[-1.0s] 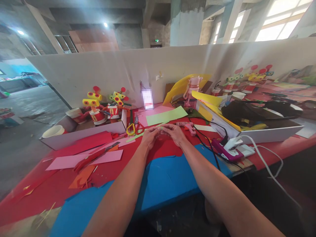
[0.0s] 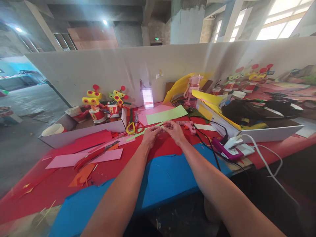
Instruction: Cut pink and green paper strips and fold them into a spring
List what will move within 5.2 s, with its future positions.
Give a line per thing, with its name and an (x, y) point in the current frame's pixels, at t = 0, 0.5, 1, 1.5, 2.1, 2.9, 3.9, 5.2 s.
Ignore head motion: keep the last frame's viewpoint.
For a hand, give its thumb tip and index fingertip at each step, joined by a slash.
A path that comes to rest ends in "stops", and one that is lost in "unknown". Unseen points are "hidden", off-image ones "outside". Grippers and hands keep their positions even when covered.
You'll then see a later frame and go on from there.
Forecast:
small green paper spring: (162, 126) (163, 126) (163, 125) (168, 120) (168, 120) (168, 120) (168, 121) (164, 122)
red-handled scissors: (138, 124) (138, 124) (141, 120) (160, 123) (156, 127) (157, 127) (157, 128) (139, 127)
left hand: (163, 128)/(162, 129) (140, 124)/(140, 124) (140, 127)/(134, 122) (149, 136)/(153, 125) (150, 137)/(154, 128) (151, 136)/(154, 127) (152, 136)/(154, 127) (138, 135)/(137, 129)
right hand: (162, 127)/(163, 125) (162, 125)/(163, 126) (161, 125)/(162, 124) (167, 120)/(168, 119) (168, 120)/(167, 119) (166, 122)/(166, 120) stops

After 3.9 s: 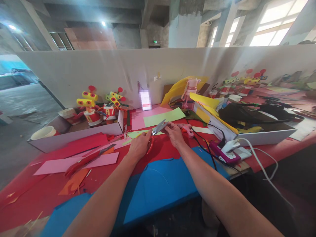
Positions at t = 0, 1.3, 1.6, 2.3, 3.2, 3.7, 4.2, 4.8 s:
small green paper spring: (166, 124) (162, 125) (161, 126) hidden (153, 135) (152, 135) (153, 134) (154, 134)
red-handled scissors: (155, 132) (136, 130) (134, 132) (131, 137) stops
left hand: (150, 139)/(152, 130) (135, 138)/(134, 131) (131, 136)/(131, 134) (161, 142)/(161, 134) (157, 141)/(158, 135) (156, 138)/(156, 135) (156, 136)/(154, 133) (153, 134)/(151, 133)
right hand: (163, 126)/(163, 124) (163, 126)/(163, 123) (162, 127)/(161, 125) (155, 138)/(155, 138) (153, 138)/(155, 137) (154, 134)/(154, 136) (154, 135)/(157, 134) (157, 132)/(156, 131)

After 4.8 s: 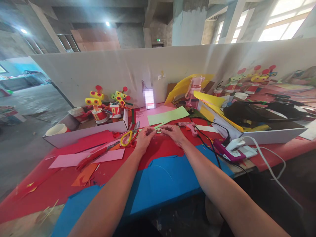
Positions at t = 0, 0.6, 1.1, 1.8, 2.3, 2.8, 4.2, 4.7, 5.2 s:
left hand: (157, 131)/(155, 131) (157, 131)/(156, 130) (155, 130)/(154, 130) (158, 132)/(155, 130) (157, 132)/(157, 132) (154, 130)/(154, 132) (156, 132)/(156, 130) (152, 129)/(148, 130) (143, 119)/(144, 118)
right hand: (161, 130)/(160, 128) (159, 130)/(159, 131) (162, 129)/(161, 127) (163, 126)/(161, 129) (161, 131)/(161, 129) (164, 128)/(163, 126) (164, 127)/(164, 126) (167, 124)/(166, 125) (166, 124)/(164, 125)

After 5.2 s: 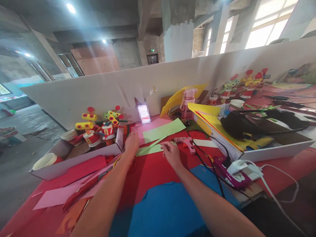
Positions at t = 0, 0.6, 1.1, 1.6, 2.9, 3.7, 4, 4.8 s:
yellow-handled scissors: (122, 162) (122, 162) (122, 162) (122, 162) hidden (146, 136) stops
narrow green paper strip: (151, 145) (152, 137) (159, 165) (164, 173) (165, 192) (165, 198) (171, 195) (142, 131)
wide green paper strip: (155, 149) (155, 149) (155, 149) (155, 149) (155, 149) (155, 149) (160, 145) (80, 158)
left hand: (138, 138)/(139, 136) (144, 146)/(145, 148) (164, 157)/(159, 160) (170, 162)/(168, 169) (131, 155)/(131, 150) (142, 153)/(146, 153) (142, 142)/(145, 143) (81, 157)/(89, 156)
right hand: (162, 145)/(160, 146) (165, 144)/(163, 145) (165, 141)/(160, 146) (162, 144)/(156, 150) (161, 145)/(158, 154) (156, 150)/(155, 157) (154, 154)/(153, 164) (166, 130)/(163, 132)

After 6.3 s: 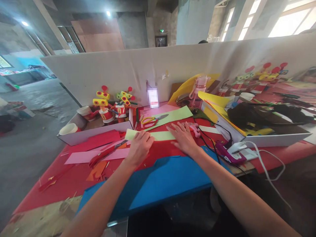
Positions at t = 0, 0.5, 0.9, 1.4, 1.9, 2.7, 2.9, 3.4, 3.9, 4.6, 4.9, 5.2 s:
wide green paper strip: (159, 136) (159, 143) (159, 145) (159, 146) (158, 141) (157, 139) (157, 139) (157, 139) (155, 140) (158, 141) stops
left hand: (150, 142)/(151, 144) (152, 149)/(153, 151) (150, 152)/(152, 154) (147, 148)/(146, 153) (146, 149)/(147, 153) (146, 149)/(147, 152) (146, 149)/(148, 152) (147, 149)/(148, 152) (148, 146)/(147, 151) (153, 149)/(153, 153) stops
right hand: (173, 141)/(166, 128) (164, 147)/(162, 148) (167, 149)/(166, 152) (169, 146)/(170, 147) (167, 145)/(171, 148) (167, 144)/(170, 146) (167, 144)/(170, 145) (168, 144)/(170, 145) (162, 147)/(163, 146) (164, 147)/(166, 147) stops

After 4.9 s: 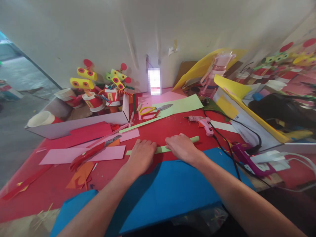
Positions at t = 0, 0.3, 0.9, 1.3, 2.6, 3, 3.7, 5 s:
wide green paper strip: (161, 149) (162, 149) (162, 149) (161, 149) (164, 146) (164, 147) (166, 147) (167, 146)
left hand: (151, 150)/(153, 152) (152, 149)/(153, 152) (153, 148)/(153, 151) (152, 149)/(153, 151) (155, 156)/(162, 154) (155, 159)/(165, 149) (159, 160)/(167, 152) (155, 153)/(157, 150)
right hand: (167, 146)/(168, 145) (167, 146)/(169, 146) (167, 146)/(169, 145) (167, 146)/(169, 145) (191, 139)/(192, 128) (189, 139)/(192, 142) (177, 159)/(171, 145) (186, 146)/(184, 139)

